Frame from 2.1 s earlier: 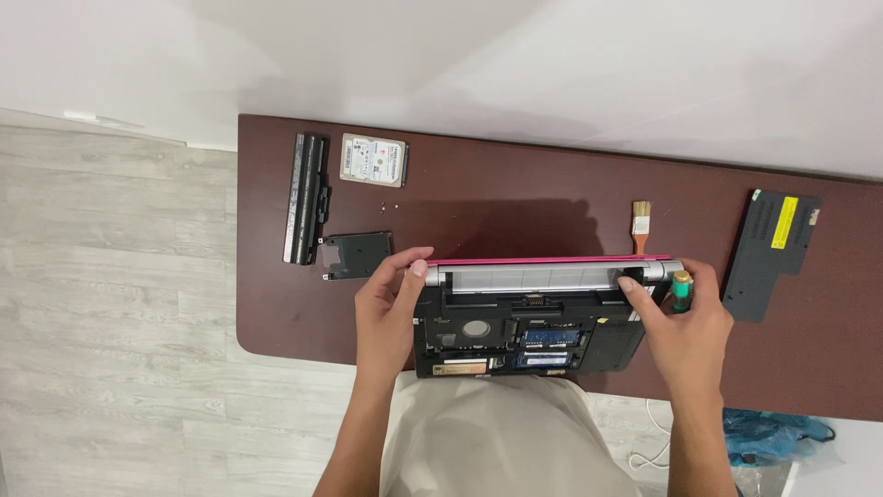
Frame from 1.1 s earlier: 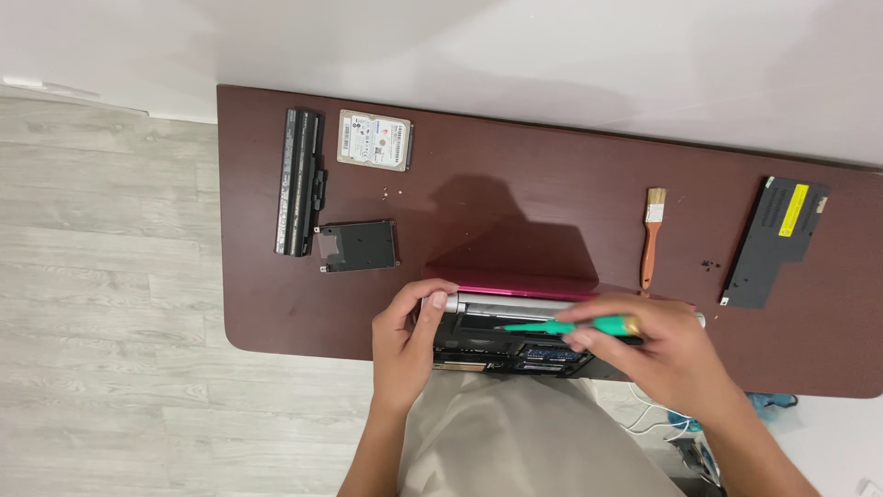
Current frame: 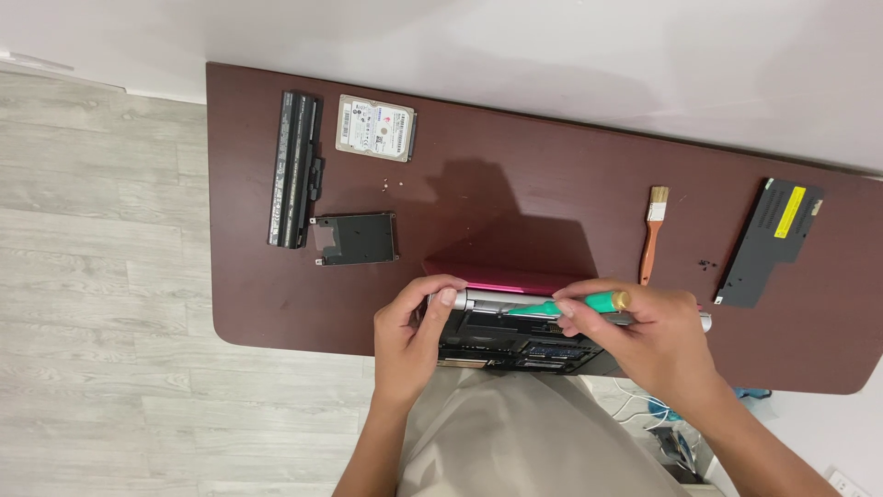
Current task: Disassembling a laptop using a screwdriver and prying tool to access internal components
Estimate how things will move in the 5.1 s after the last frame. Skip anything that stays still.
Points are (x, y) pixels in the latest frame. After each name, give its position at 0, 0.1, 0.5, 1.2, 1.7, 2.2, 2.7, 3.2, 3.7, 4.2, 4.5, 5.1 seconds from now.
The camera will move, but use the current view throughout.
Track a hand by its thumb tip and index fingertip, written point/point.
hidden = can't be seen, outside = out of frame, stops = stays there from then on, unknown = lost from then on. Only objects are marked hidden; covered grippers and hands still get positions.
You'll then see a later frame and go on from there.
pink VAIO laptop: (531, 318) (533, 319) (524, 320) (506, 308) (537, 307) (534, 315) (539, 324) (535, 328) (544, 332) (548, 349) stops
green screwdriver: (568, 305) (565, 308) (523, 313) (508, 314) (505, 335) (510, 340) (508, 346) (508, 348) (504, 353) (499, 362) (500, 365) (513, 362)
left hand: (447, 291)/(463, 286) (447, 292)/(463, 289) (449, 296)/(463, 293) (445, 299)/(461, 303) (445, 308)/(462, 316) (448, 316)/(465, 321) (445, 327)/(462, 327) (442, 329)/(461, 330) (448, 327)/(466, 328) stops
right hand: (569, 309)/(562, 301) (561, 311)/(554, 299) (534, 315)/(562, 319) (571, 317)/(567, 330) (576, 358)/(559, 373) (527, 352)/(562, 378) (519, 351)/(559, 370) (520, 348)/(564, 380) (555, 388)/(535, 394) (532, 400)/(525, 392) (532, 404)/(523, 403) (527, 380)/(532, 374)

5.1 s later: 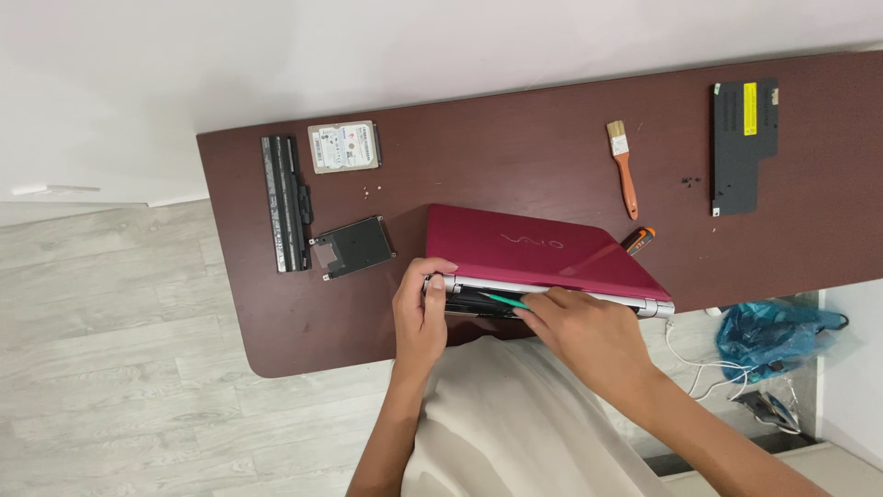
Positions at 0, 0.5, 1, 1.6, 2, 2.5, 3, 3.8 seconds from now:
green screwdriver: (513, 302) (504, 298) (498, 297) (491, 296) (486, 296) (487, 305) (517, 308) (670, 289)
right hand: (530, 314)/(534, 309) (536, 311)/(533, 312) (510, 279)/(521, 307) (489, 280)/(517, 301) (499, 315)/(506, 329) (528, 328)/(516, 340) (510, 312)/(517, 312) (654, 294)/(651, 288)

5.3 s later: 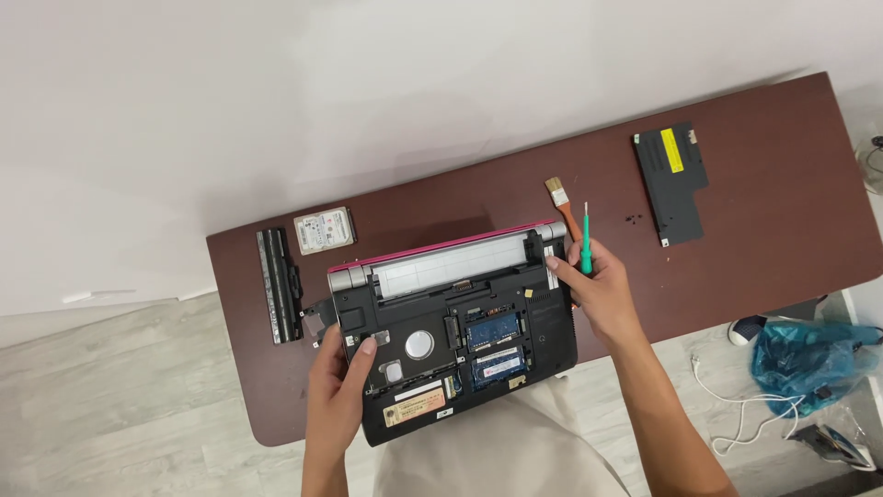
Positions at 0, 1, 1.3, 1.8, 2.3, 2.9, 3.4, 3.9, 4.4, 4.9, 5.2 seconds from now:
pink VAIO laptop: (455, 331) (463, 304) (477, 289) (495, 276) (511, 264) (513, 266) (513, 269) (501, 261) (495, 259) stops
green screwdriver: (585, 248) (534, 229) (515, 219) (511, 215) (555, 286) (558, 283) (566, 280) (576, 256) (571, 230) (549, 250) (559, 270)
left hand: (369, 341)/(377, 329) (432, 324)/(431, 267) (479, 312)/(430, 220) (508, 290)/(474, 197) (534, 309)/(486, 188) (518, 312)/(489, 191) (521, 309)/(492, 189) (521, 291)/(484, 171) (512, 275)/(473, 160) (497, 272)/(472, 153) (498, 275)/(487, 175)
right hand: (551, 258)/(582, 270) (522, 237)/(522, 246) (509, 225)/(496, 228) (506, 221)/(496, 227) (505, 331)/(550, 303) (519, 322)/(553, 302) (526, 326)/(563, 302) (530, 302)/(573, 280) (532, 285)/(567, 263) (495, 290)/(516, 227) (507, 290)/(543, 288)

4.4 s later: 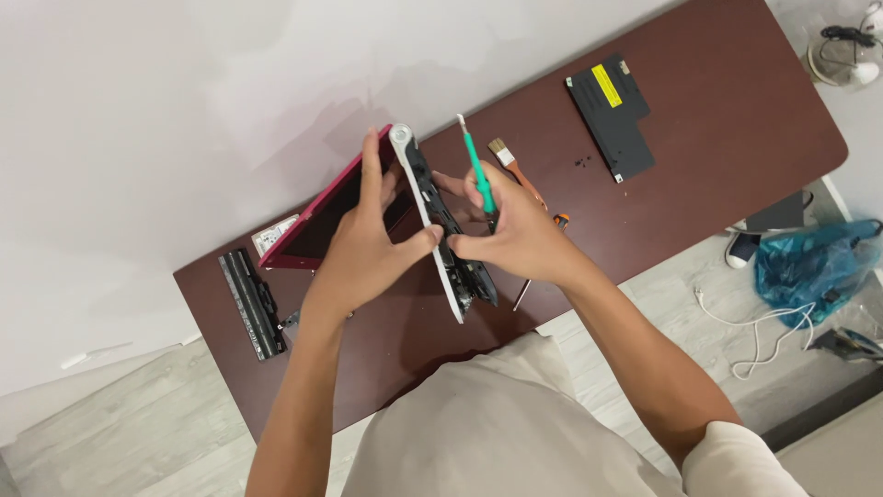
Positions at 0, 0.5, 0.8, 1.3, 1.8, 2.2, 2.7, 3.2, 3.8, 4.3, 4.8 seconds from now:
pink VAIO laptop: (414, 221) (410, 220) (413, 221) (395, 202) (384, 190) stops
green screwdriver: (479, 175) (471, 202) (488, 220) (455, 159) (431, 135) (425, 182) (425, 197) (420, 195) (419, 187) (434, 194) (426, 189)
left hand: (435, 233)/(371, 129) (420, 234)/(366, 122) (423, 237)/(391, 141) (378, 189)/(358, 116) (363, 159)/(359, 100) (357, 168)/(356, 113) (353, 168)/(350, 116) (352, 166)/(349, 116) (359, 172)/(361, 118) (355, 163)/(350, 117) (348, 169)/(345, 121)
right hand: (456, 238)/(481, 208) (426, 252)/(434, 187) (440, 251)/(476, 241) (415, 197)/(451, 177) (397, 169)/(424, 159) (442, 196)/(431, 188) (429, 206)/(419, 188) (423, 204)/(414, 185) (431, 195)/(415, 181) (440, 204)/(425, 184) (428, 197)/(416, 174)

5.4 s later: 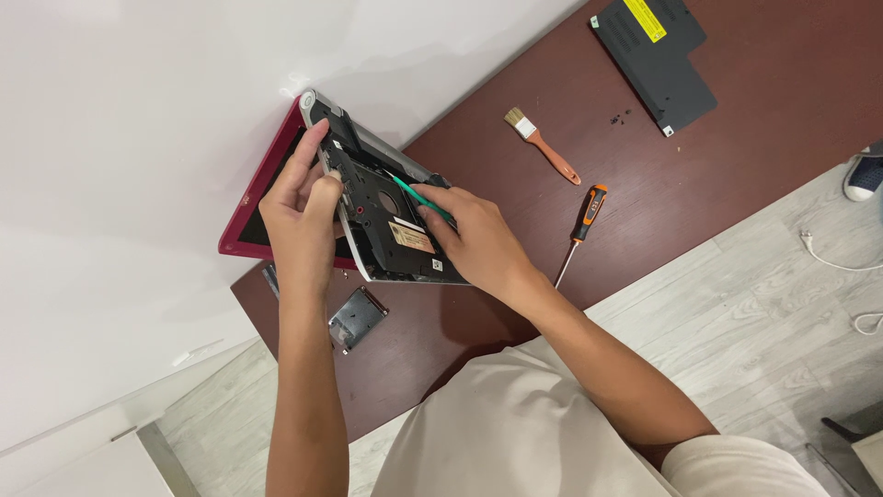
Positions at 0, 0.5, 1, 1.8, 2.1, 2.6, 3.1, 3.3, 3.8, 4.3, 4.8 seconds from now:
pink VAIO laptop: (370, 202) (377, 205) (375, 204) (375, 205) (375, 208) (374, 211) (376, 212) (376, 211) (378, 219) (400, 245) (415, 252)
green screwdriver: (419, 197) (417, 192) (417, 202) (415, 195) (419, 191) (449, 196) (468, 220) (467, 221) (468, 215) (485, 212) (476, 229)
left hand: (331, 186)/(320, 136) (348, 189)/(336, 129) (339, 190)/(327, 135) (342, 193)/(328, 138) (338, 192)/(329, 136) (337, 194)/(327, 136) (334, 202)/(325, 143) (336, 203)/(326, 144) (345, 214)/(338, 155) (398, 251)/(394, 193) (416, 267)/(408, 213)
right hand: (421, 208)/(409, 185) (419, 200)/(403, 181) (420, 209)/(404, 188) (427, 209)/(414, 186) (428, 196)/(409, 183) (461, 206)/(441, 192) (465, 227)/(455, 211) (464, 228)/(453, 211) (468, 219)/(453, 206) (498, 221)/(484, 215) (449, 258)/(450, 204)

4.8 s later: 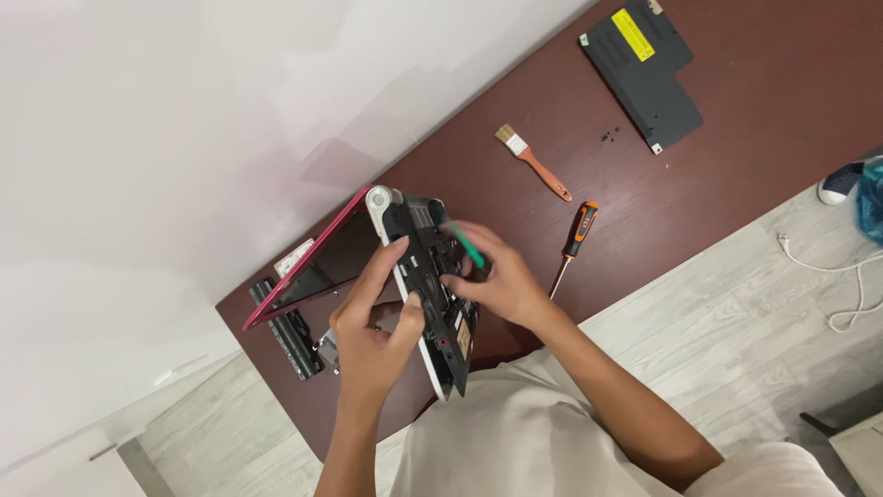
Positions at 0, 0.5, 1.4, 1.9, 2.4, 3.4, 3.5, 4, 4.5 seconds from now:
pink VAIO laptop: (411, 283) (405, 279) (404, 283) (385, 279) (378, 294) (407, 287) stops
green screwdriver: (470, 250) (511, 243) (508, 288) (428, 377) (346, 344) (466, 341) (467, 342) (481, 329) (484, 325)
left hand: (413, 298)/(404, 243) (401, 307)/(401, 251) (406, 303)/(400, 248) (406, 298)/(394, 242) (399, 311)/(389, 256) stops
right hand: (444, 280)/(444, 225) (487, 256)/(477, 241) (494, 306)/(501, 299) (410, 387)/(410, 376) (386, 419)/(381, 393) (449, 353)/(435, 302) (448, 353)/(436, 302) (467, 351)/(442, 306) (467, 355)/(442, 306)

